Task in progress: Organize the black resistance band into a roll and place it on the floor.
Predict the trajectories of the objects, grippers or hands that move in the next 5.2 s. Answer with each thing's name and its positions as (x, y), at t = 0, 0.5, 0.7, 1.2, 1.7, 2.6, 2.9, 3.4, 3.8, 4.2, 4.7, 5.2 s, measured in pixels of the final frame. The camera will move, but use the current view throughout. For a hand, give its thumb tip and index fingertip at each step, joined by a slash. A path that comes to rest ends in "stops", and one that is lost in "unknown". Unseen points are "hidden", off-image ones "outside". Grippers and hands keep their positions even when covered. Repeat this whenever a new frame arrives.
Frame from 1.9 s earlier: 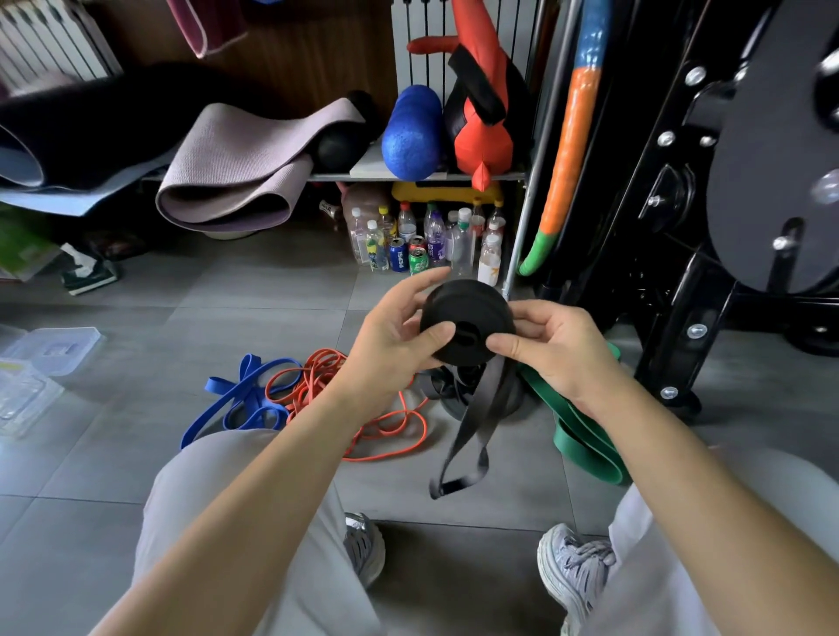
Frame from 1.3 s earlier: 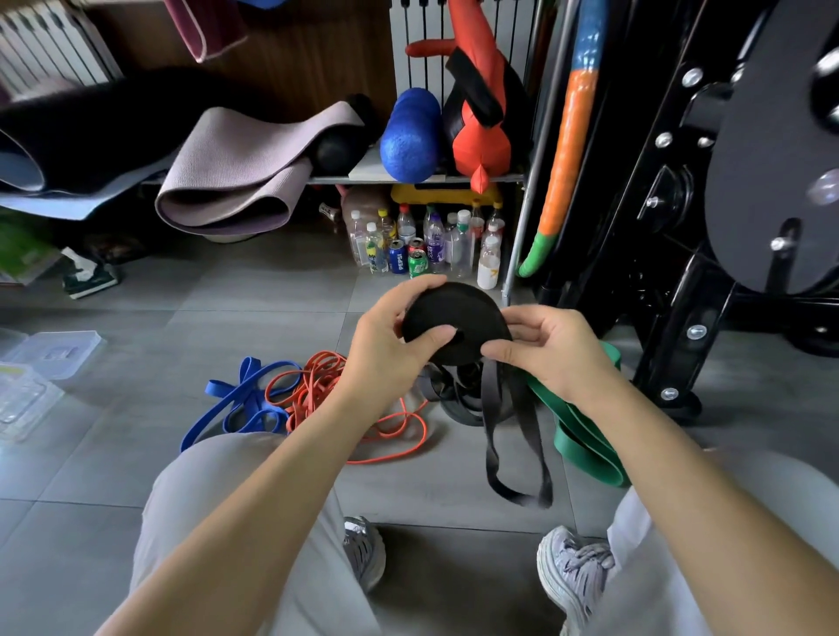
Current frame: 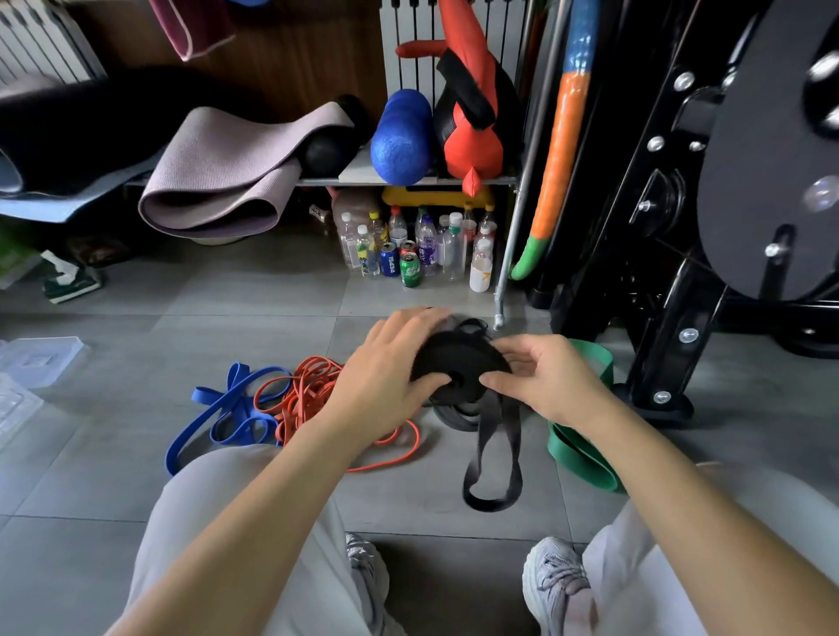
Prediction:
black resistance band: (459, 367) (446, 336) (432, 302) (394, 283) (353, 292) (420, 298) (392, 246) (332, 297) (402, 344) (433, 373) (467, 391) (454, 402)
left hand: (443, 373)/(451, 314) (425, 337)/(443, 284) (417, 307)/(427, 241) (380, 287)/(387, 212) (338, 299)/(343, 233) (403, 306)/(418, 231) (374, 252)/(381, 167) (319, 300)/(321, 243) (384, 338)/(406, 282) (418, 366)/(444, 318) (440, 371)/(454, 344) (440, 386)/(468, 344)
right hand: (477, 380)/(474, 350) (487, 425)/(487, 411) (483, 458)/(492, 437) (527, 481)/(517, 479) (540, 512)/(549, 504) (473, 438)/(475, 430) (518, 502)/(521, 508) (571, 471)/(562, 488) (514, 419)/(511, 425) (446, 381)/(447, 356) (489, 396)/(491, 362) (461, 401)/(459, 373)

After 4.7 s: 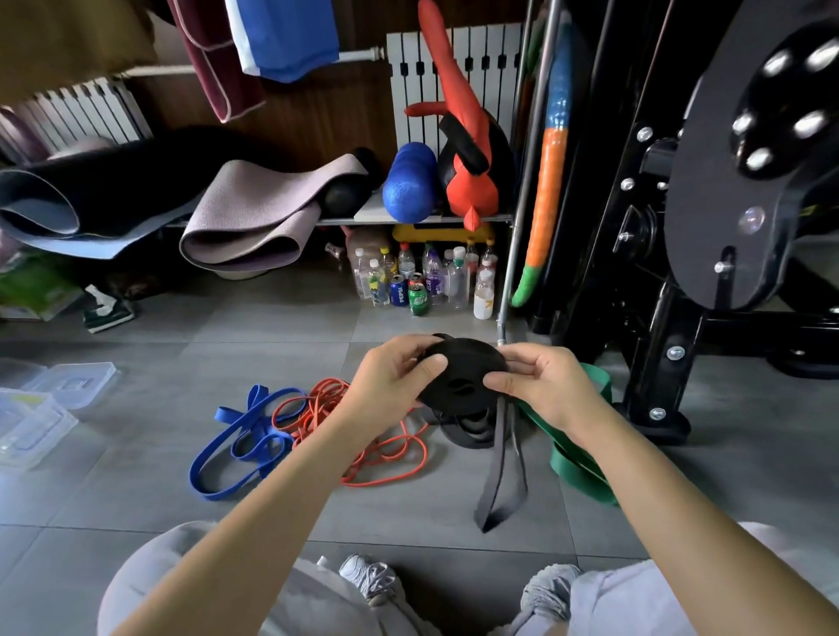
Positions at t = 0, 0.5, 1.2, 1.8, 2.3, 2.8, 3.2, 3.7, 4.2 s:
black resistance band: (461, 376) (452, 385) (456, 361) (450, 356) (463, 370) (467, 375) (464, 361) (462, 378) (453, 349)
left hand: (439, 360)/(450, 338) (440, 372)/(462, 339) (447, 361)/(443, 316) (440, 355)/(444, 303) (445, 353)/(456, 339) (452, 369)/(482, 321) (447, 364)/(446, 317) (450, 356)/(455, 340) (423, 338)/(426, 324)
right hand: (480, 382)/(480, 352) (457, 386)/(454, 360) (482, 379)/(481, 352) (485, 375)/(485, 346) (486, 372)/(483, 339) (487, 374)/(486, 339) (499, 363)/(498, 335) (487, 362)/(486, 337) (492, 350)/(503, 338)

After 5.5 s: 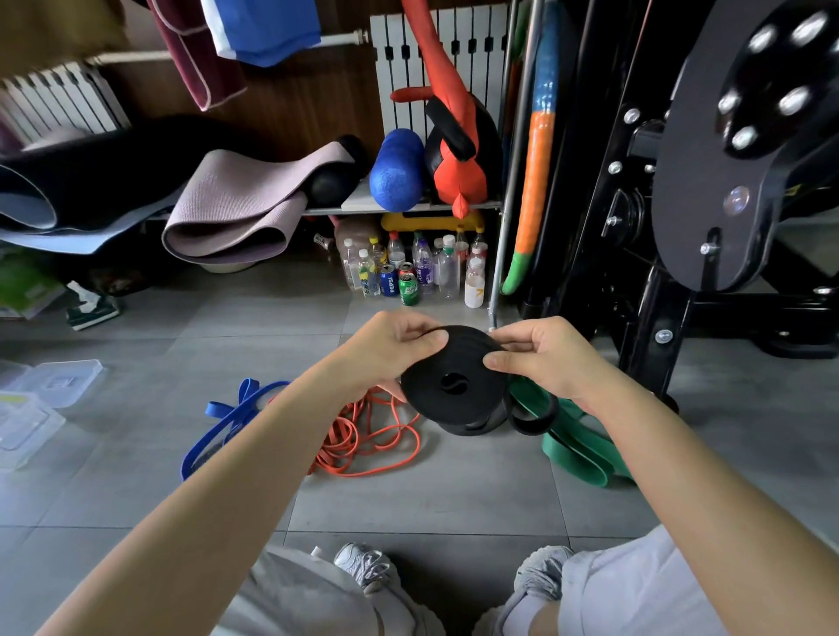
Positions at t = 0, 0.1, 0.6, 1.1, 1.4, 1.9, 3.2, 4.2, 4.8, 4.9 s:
black resistance band: (455, 376) (457, 377) (455, 371) (469, 354) (486, 374) (487, 439) (481, 466) stops
black resistance band: (456, 411) (456, 411) (456, 411) (456, 411) (456, 411) (456, 411) (465, 318) (450, 204) (481, 61) (483, 56)
left hand: (447, 331)/(456, 335) (445, 333)/(453, 336) (442, 352)/(446, 325) (453, 339)/(448, 322) (477, 365)/(468, 356) (476, 431)/(469, 422) (458, 371)/(454, 374) (442, 183)/(440, 178) (437, 162)/(426, 146) (439, 162)/(428, 147)
right hand: (481, 362)/(476, 336) (481, 361)/(476, 338) (490, 347)/(494, 340) (498, 353)/(501, 321) (490, 374)/(506, 346) (492, 439)/(502, 425) (496, 429)/(500, 429) (460, 297)/(470, 303) (481, 79)/(486, 63) (490, 57)/(494, 34)

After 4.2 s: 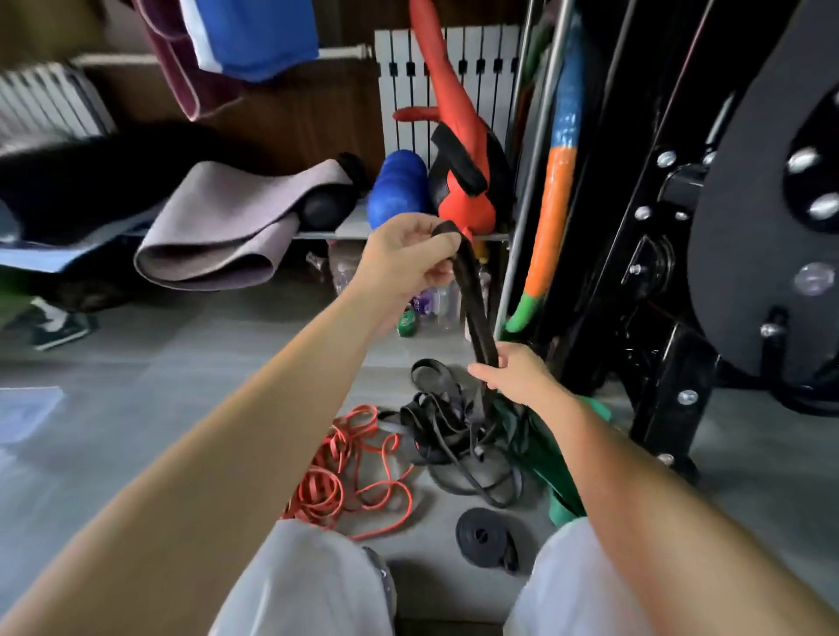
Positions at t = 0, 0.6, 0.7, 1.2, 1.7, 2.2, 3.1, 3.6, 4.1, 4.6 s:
black resistance band: (473, 299) (515, 114) (517, 107) (474, 256) (472, 440) (477, 556) (477, 603) (460, 590) (466, 585) (472, 581)
left hand: (454, 243)/(453, 240) (453, 230)/(437, 204) (455, 232)/(441, 206) (479, 309)/(459, 299) (399, 359)/(400, 363) (469, 539)/(491, 502) (459, 592)/(459, 552) (447, 582)/(459, 555) (453, 580)/(460, 547) (460, 578)/(463, 539)
right hand: (468, 365)/(478, 371) (516, 127)/(524, 106) (534, 101)/(538, 71) (453, 263)/(457, 238) (491, 503)/(502, 489) (475, 571)/(487, 539) (472, 601)/(464, 578) (459, 607)/(454, 567) (454, 596)/(456, 568) (473, 587)/(467, 569)

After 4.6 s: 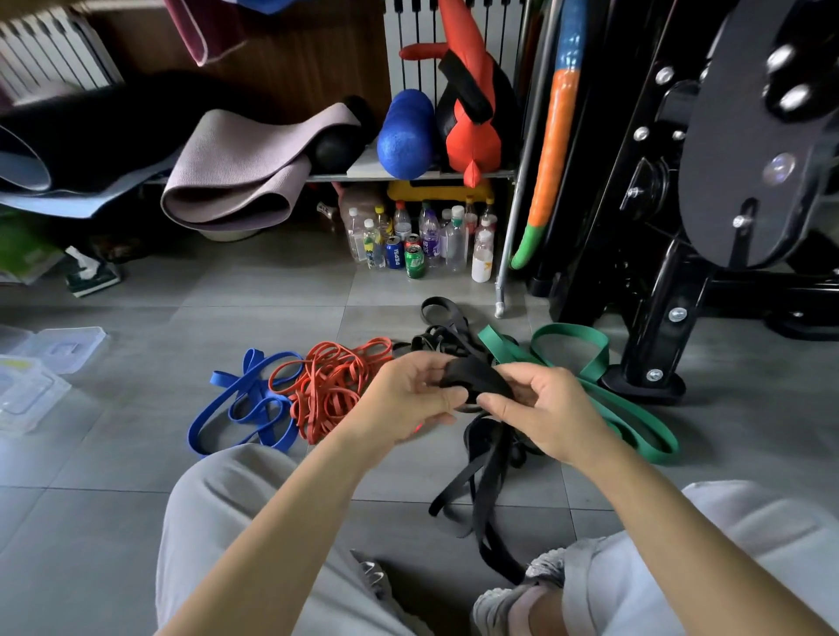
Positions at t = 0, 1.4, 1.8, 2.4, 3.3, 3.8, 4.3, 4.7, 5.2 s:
black resistance band: (476, 382) (471, 354) (478, 362) (474, 353) (477, 348) (476, 367) (482, 351) (482, 376) (476, 371)
left hand: (467, 393)/(469, 367) (455, 362)/(462, 338) (466, 373)/(468, 346) (465, 362)/(469, 334) (464, 355)/(471, 336) (467, 363)/(474, 341) (463, 353)/(470, 333) (472, 381)/(484, 351) (464, 383)/(467, 358)
right hand: (477, 399)/(473, 385) (478, 379)/(478, 355) (483, 384)/(480, 362) (481, 382)/(482, 358) (485, 372)/(486, 341) (480, 394)/(485, 357) (492, 377)/(495, 356) (485, 396)/(483, 373) (492, 396)/(489, 370)

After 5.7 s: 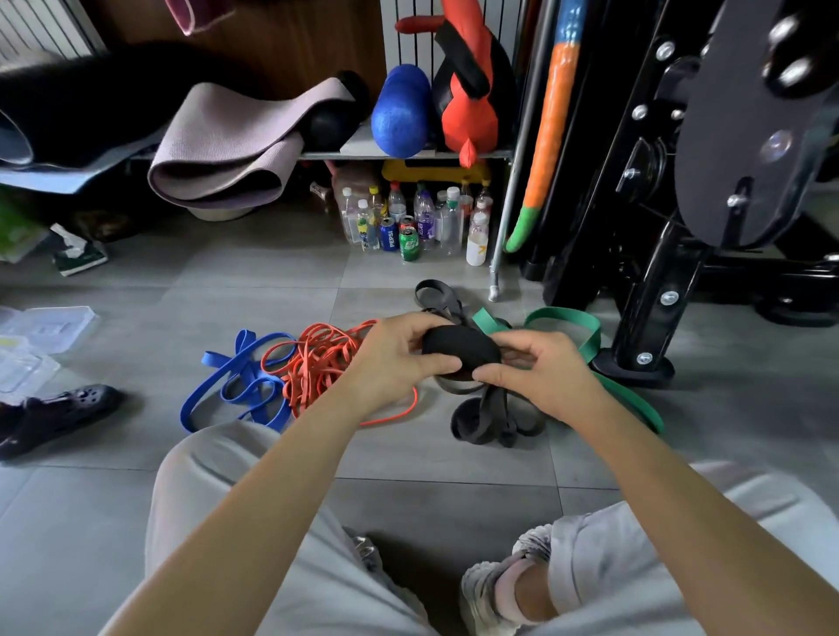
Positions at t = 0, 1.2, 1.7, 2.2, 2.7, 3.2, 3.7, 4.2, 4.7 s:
black resistance band: (460, 351) (454, 378) (459, 382) (458, 353) (454, 368) (458, 364) (453, 347) (447, 300) (368, 241)
left hand: (455, 363)/(462, 330) (444, 382)/(452, 359) (453, 389)/(451, 348) (440, 364)/(440, 332) (441, 368)/(452, 342) (452, 363)/(460, 335) (441, 355)/(440, 315) (455, 311)/(455, 271) (370, 244)/(365, 207)
right hand: (471, 375)/(469, 338) (467, 403)/(463, 378) (475, 399)/(464, 376) (478, 385)/(478, 357) (470, 386)/(463, 361) (464, 382)/(460, 350) (481, 374)/(479, 344) (484, 425)/(483, 417) (504, 481)/(502, 471)

